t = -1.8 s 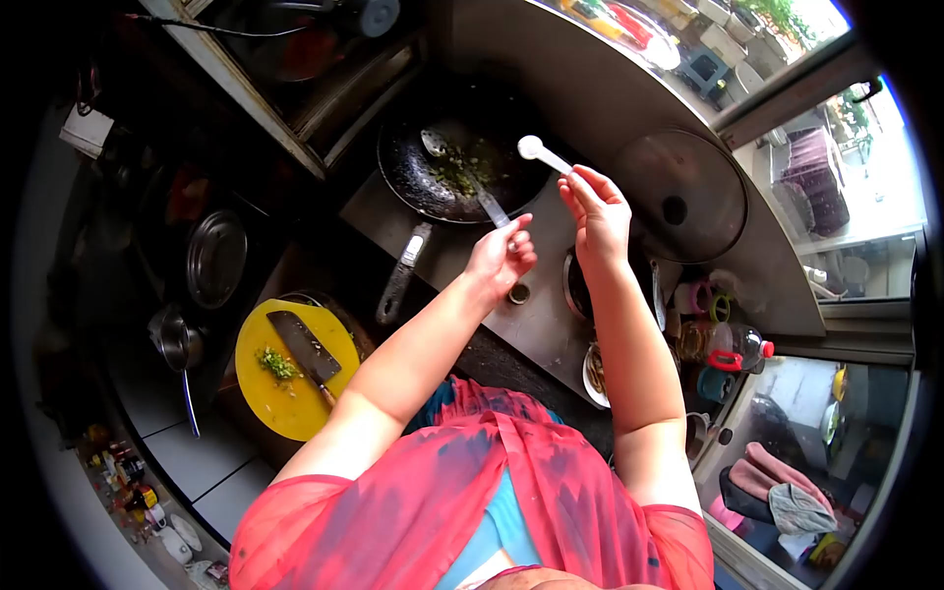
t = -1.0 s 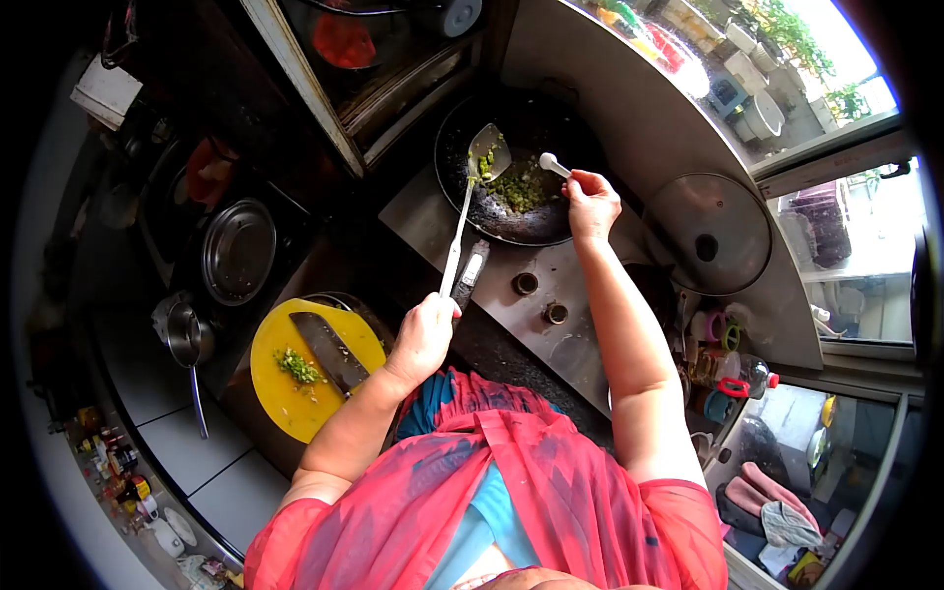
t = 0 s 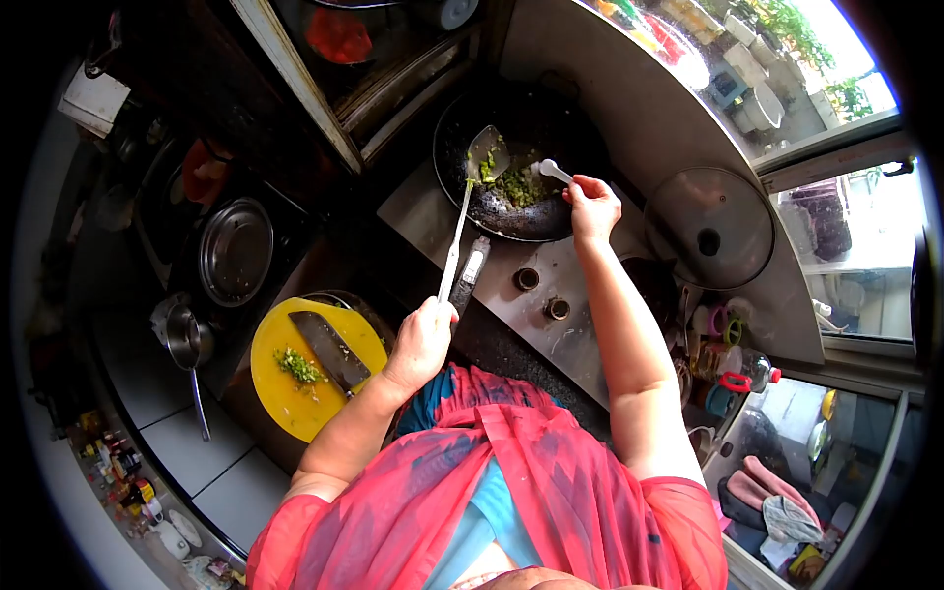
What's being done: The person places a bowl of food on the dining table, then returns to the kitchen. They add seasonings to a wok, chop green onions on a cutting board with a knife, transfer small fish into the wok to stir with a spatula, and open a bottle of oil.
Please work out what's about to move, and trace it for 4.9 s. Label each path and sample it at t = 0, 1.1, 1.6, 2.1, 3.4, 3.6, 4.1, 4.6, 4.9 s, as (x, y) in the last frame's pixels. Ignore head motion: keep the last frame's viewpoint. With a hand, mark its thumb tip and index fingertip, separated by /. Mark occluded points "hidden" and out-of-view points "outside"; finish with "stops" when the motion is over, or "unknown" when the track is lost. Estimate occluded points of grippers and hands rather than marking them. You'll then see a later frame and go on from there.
small white plastic spoon: (558, 174) (755, 402) (749, 396) hidden hidden hidden hidden hidden hidden
metal spatula: (462, 220) (527, 221) (537, 238) stops
piece of ginger: hidden hidden hidden hidden hidden hidden hidden (800, 382) (701, 421)
left hand: (446, 305)/(450, 319) (527, 299)/(515, 283) (752, 319)/(752, 306) (780, 336)/(778, 333) (777, 324)/(780, 324) (776, 322)/(780, 321) (794, 322)/(797, 317) (758, 386)/(765, 367) (693, 430)/(701, 410)
right hand: (574, 181)/(574, 177) (757, 420)/(757, 417) (748, 400)/(750, 401) (760, 370)/(767, 363) (751, 343)/(748, 340) (760, 346)/(759, 340) (750, 350)/(748, 346) (801, 390)/(806, 384) (704, 430)/(715, 413)

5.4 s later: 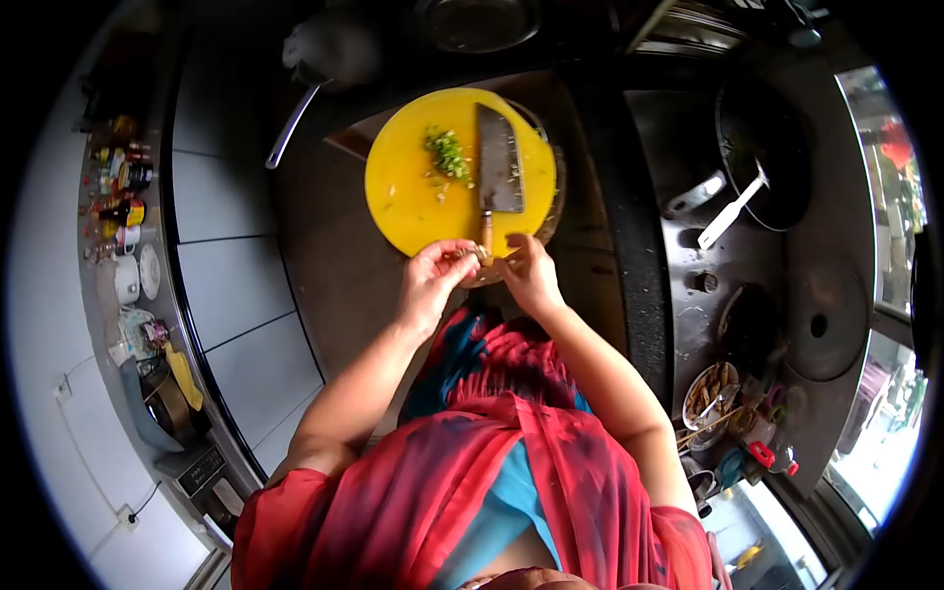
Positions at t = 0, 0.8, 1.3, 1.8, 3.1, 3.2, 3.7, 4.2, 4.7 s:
cleaver with wooden handle: (497, 177) (430, 206) (418, 189) (412, 189) (414, 197) (426, 210) (422, 181) (425, 206) (411, 183)
piece of ginger: (481, 255) (428, 210) (424, 207) (419, 209) (424, 208) (428, 207) (430, 207) (430, 200) (430, 195)
left hand: (471, 259)/(472, 246) (422, 221)/(426, 209) (420, 221)/(424, 210) (418, 222)/(420, 213) (419, 221)/(421, 212) (421, 224)/(423, 216) (422, 220)/(426, 212) (417, 220)/(421, 212) (425, 218)/(422, 208)
right hand: (497, 262)/(511, 241) (462, 247)/(464, 240) (450, 226)/(449, 220) (441, 225)/(441, 216) (453, 237)/(451, 229) (466, 250)/(464, 241) (442, 210)/(451, 212) (457, 244)/(464, 243) (437, 214)/(441, 210)

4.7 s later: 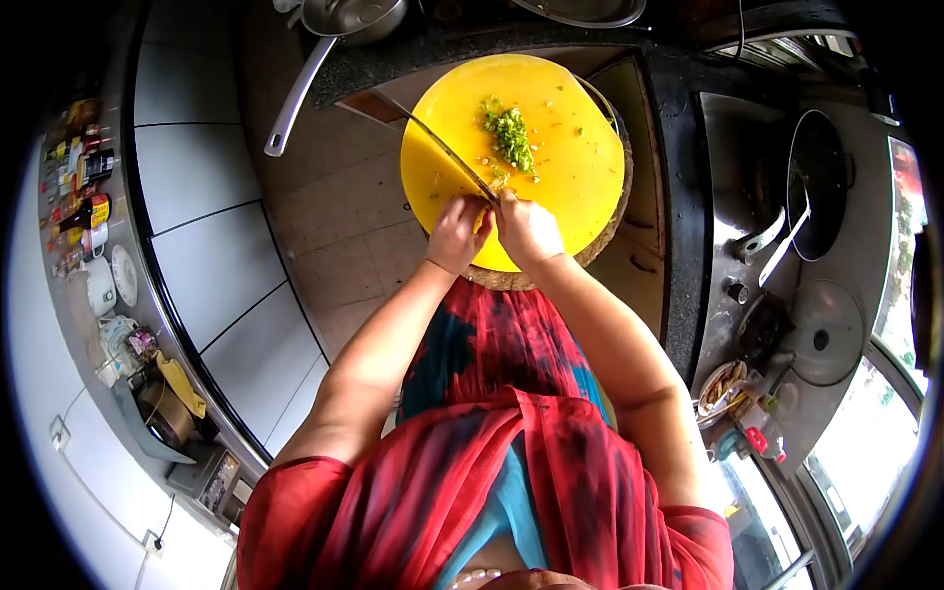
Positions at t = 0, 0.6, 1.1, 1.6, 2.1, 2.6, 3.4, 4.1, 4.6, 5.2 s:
metal spatula: (791, 237) (791, 237) (791, 237) (791, 237) (791, 237) (791, 237) (791, 237) (791, 237) (812, 228) (842, 239)
cleaver with wooden handle: (462, 165) (512, 166) (501, 216) (457, 197) (458, 202) (503, 191) (559, 185) (581, 142) (682, 164) (682, 164)
piece of ginger: (494, 189) (505, 189) (490, 214) (499, 210) (497, 209) (498, 194) (518, 198) (585, 154) (830, 187) hidden
left hand: (487, 216)/(486, 204) (502, 204)/(510, 190) (498, 222)/(496, 218) (503, 227)/(503, 221) (501, 235)/(502, 225) (517, 226)/(507, 199) (516, 188)/(525, 188) (577, 147)/(590, 147) (839, 180)/(839, 182) (869, 196)/(872, 193)
right hand: (505, 214)/(508, 209) (545, 228)/(552, 231) (562, 264)/(565, 258) (528, 225)/(524, 217) (530, 239)/(526, 227) (553, 249)/(556, 243) (562, 233)/(568, 257) (584, 209)/(594, 181) (779, 268)/(789, 255) (825, 302)/(837, 286)

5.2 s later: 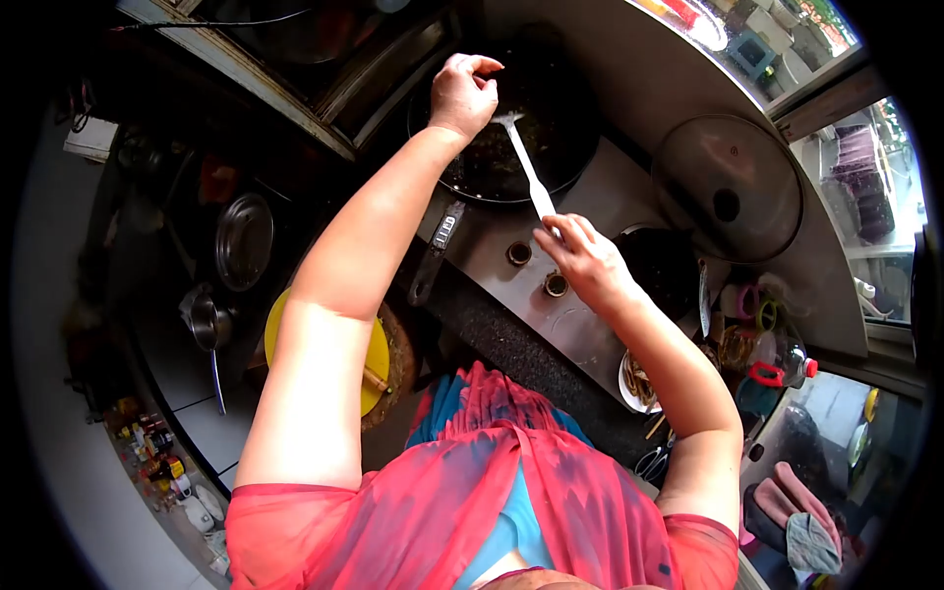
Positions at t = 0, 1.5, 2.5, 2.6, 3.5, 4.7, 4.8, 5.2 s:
metal spatula: (527, 165) (505, 134) (543, 211) (535, 213) (524, 197) stops
white floral bowl: (640, 382) (640, 382) (640, 382) (640, 382) (640, 382) (647, 356) (641, 361) (615, 357)
pile of small fried fish: (640, 383) (640, 383) (640, 383) (640, 383) (640, 383) (646, 355) (640, 361) (613, 356)
metal spoon: hidden hidden hidden hidden (673, 355) (698, 387) stops
pair of wooden chopsticks: (683, 386) (683, 386) (683, 386) (683, 386) (683, 386) (702, 378) (698, 376) (690, 380)
left hand: (496, 80)/(498, 68) (467, 55)/(474, 42) (415, 264)/(418, 254) (412, 259)/(415, 249) (598, 355)/(599, 343) (621, 363)/(623, 333) (617, 368)/(618, 334) (576, 371)/(572, 329)
right hand: (562, 258)/(545, 230) (517, 205)/(504, 185) (578, 310)/(560, 286) (566, 312)/(546, 284) (659, 381)/(669, 383) (679, 401)/(682, 398) (673, 399)/(681, 394) (646, 376)/(646, 367)

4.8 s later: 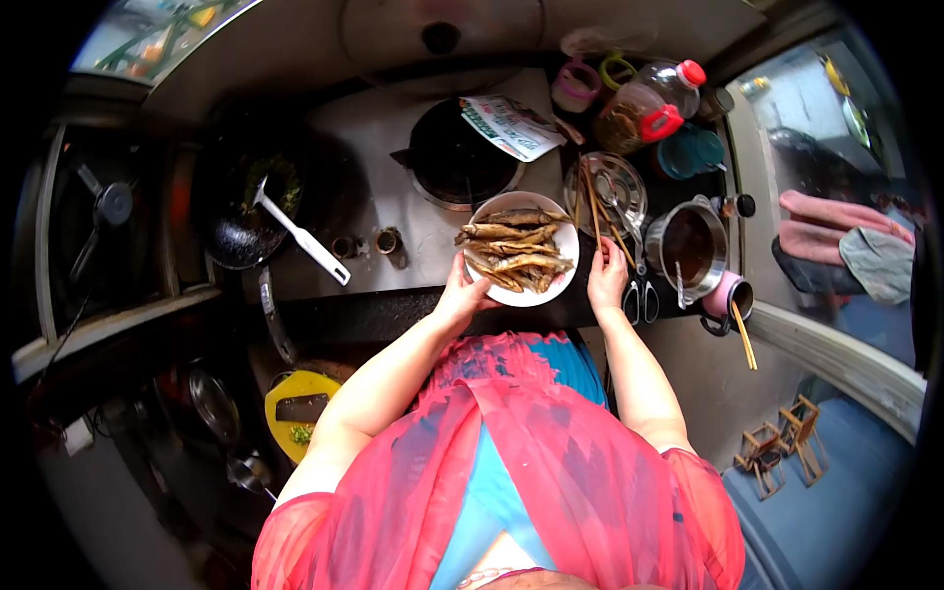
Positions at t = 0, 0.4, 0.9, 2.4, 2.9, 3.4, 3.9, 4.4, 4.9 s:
metal spatula: (295, 232) (295, 232) (290, 234) (294, 173) (235, 204) (234, 253) (232, 290) (225, 237) (227, 228)
white floral bowl: (519, 249) (421, 299) (191, 291) (236, 352) (254, 347) (249, 352) stops
pile of small fried fish: (515, 251) (406, 304) (179, 302) (145, 314) stops
pair of wooden chopsticks: (596, 211) (551, 237) (551, 237) hidden hidden hidden hidden hidden hidden
left hand: (492, 279)/(474, 246) (394, 340)/(384, 300) (190, 314)/(184, 296) (241, 388)/(243, 366) (255, 378)/(262, 351) (250, 384)/(259, 356) stops
right hand: (598, 250)/(602, 238) (522, 264)/(516, 255) (339, 283)/(307, 277) (303, 142)/(306, 146) (238, 200)/(243, 197) (254, 276)/(241, 273) (261, 307)/(242, 308) (262, 272)/(242, 271) (265, 256)/(246, 254)

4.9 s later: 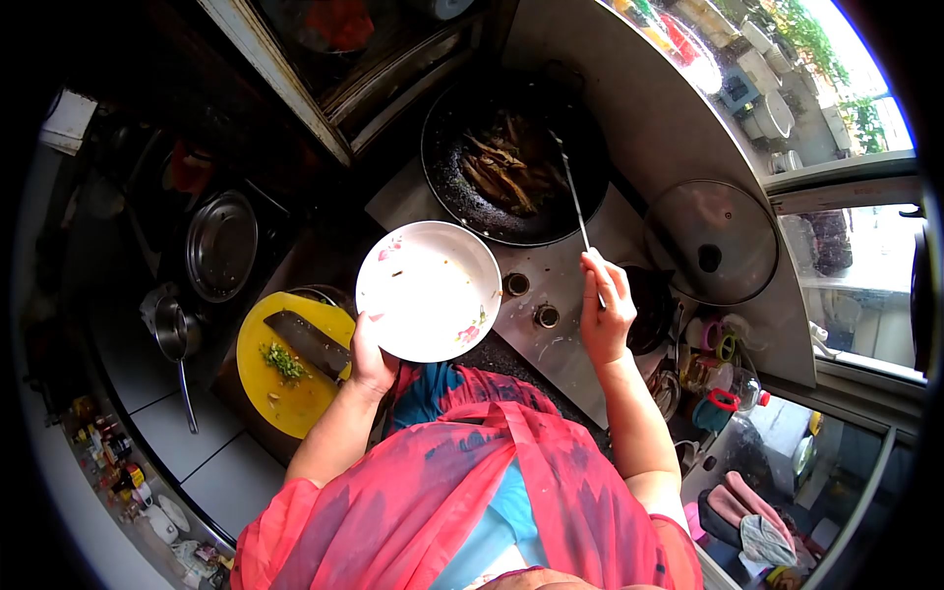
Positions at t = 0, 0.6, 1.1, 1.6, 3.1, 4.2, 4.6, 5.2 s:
metal spatula: (575, 202) (549, 193) (538, 224) (536, 220) (489, 390) hidden hidden hidden
white floral bowl: (428, 291) (424, 292) (423, 294) (412, 287) (332, 547) (236, 541) hidden hidden
left hand: (374, 305)/(397, 284) (374, 308)/(398, 286) (374, 306)/(398, 287) (369, 301)/(394, 285) (347, 541)/(341, 523) (244, 579)/(244, 571) (197, 559)/(196, 553) (132, 537)/(131, 535)
right hand: (592, 274)/(590, 256) (574, 280)/(565, 260) (558, 309)/(552, 289) (561, 314)/(552, 296) (391, 501)/(376, 486) (217, 531)/(220, 530) (146, 525)/(149, 523) (67, 457)/(65, 455)

